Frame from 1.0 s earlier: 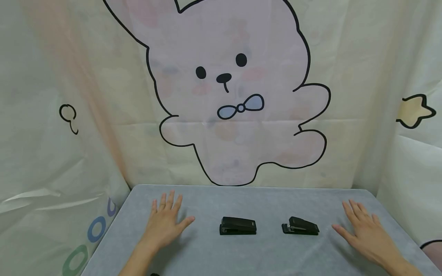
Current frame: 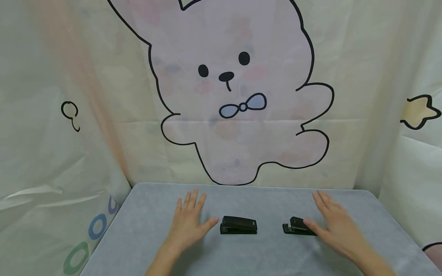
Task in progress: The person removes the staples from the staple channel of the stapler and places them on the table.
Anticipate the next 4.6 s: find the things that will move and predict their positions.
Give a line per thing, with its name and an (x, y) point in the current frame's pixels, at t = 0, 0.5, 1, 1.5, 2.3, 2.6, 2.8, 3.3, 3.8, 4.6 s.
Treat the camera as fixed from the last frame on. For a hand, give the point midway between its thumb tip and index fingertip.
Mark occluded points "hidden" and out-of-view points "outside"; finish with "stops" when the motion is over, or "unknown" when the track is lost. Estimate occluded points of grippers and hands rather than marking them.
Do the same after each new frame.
black stapler: (238, 225) (238, 225) (238, 225) (238, 225) (239, 225) (240, 226) (241, 228) (246, 242) (249, 250) (247, 251)
left hand: (214, 208) (225, 214) (230, 219) (231, 220) (231, 226) (232, 229) (234, 231) (236, 246) (240, 254) (231, 254)
right hand: (313, 207) (287, 211) (266, 216) (256, 223) (255, 228) (257, 230) (259, 233) (264, 247) (269, 256) (255, 248)

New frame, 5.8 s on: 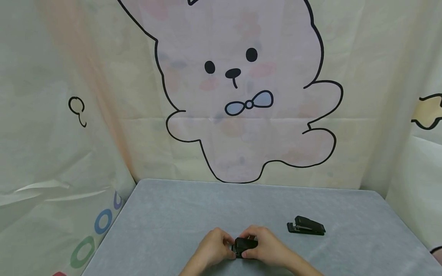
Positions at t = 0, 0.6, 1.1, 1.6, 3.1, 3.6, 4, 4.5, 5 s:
black stapler: (249, 248) (251, 249) (253, 249) (255, 250) (267, 248) (270, 250) stops
right hand: (242, 250) (247, 245) (253, 242) (262, 240) (296, 244) (302, 245) (306, 251) stops

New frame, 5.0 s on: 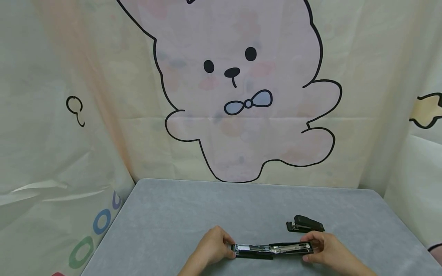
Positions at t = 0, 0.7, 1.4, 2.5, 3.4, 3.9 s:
right hand: (307, 253) (308, 231) (283, 236) (252, 257) (249, 253) (247, 250)

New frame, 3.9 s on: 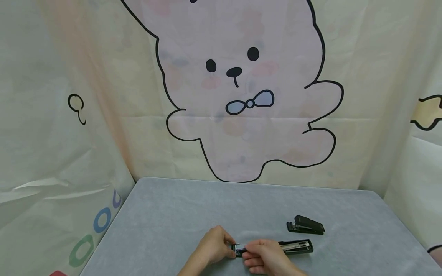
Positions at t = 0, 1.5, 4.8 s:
silver strip of staples: (241, 246) (268, 234) (337, 255)
right hand: (248, 250) (276, 237) unknown

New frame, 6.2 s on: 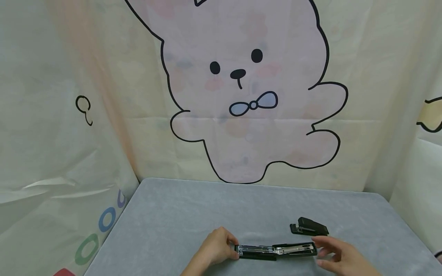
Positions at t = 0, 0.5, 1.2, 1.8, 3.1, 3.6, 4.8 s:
black stapler: (276, 251) (275, 251) (272, 249) (253, 235) (216, 221) stops
left hand: (242, 255) (243, 256) (241, 252) (222, 238) (189, 224) (191, 209) (274, 225)
right hand: (318, 251) (313, 249) (311, 249) (287, 234) (244, 219) (260, 214) (324, 226)

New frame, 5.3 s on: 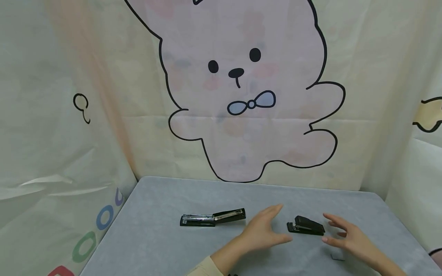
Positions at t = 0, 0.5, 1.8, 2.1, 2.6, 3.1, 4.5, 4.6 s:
black stapler: (307, 225) (308, 226) (310, 229) (305, 232) (290, 238) (272, 248) (258, 258) (258, 258)
left hand: (291, 221) (302, 222) (307, 229) (302, 233) (286, 240) (265, 251) (242, 257) (242, 258)
right hand: (326, 225) (324, 231) (326, 235) (321, 238) (305, 244) (287, 254) (270, 259) (268, 256)

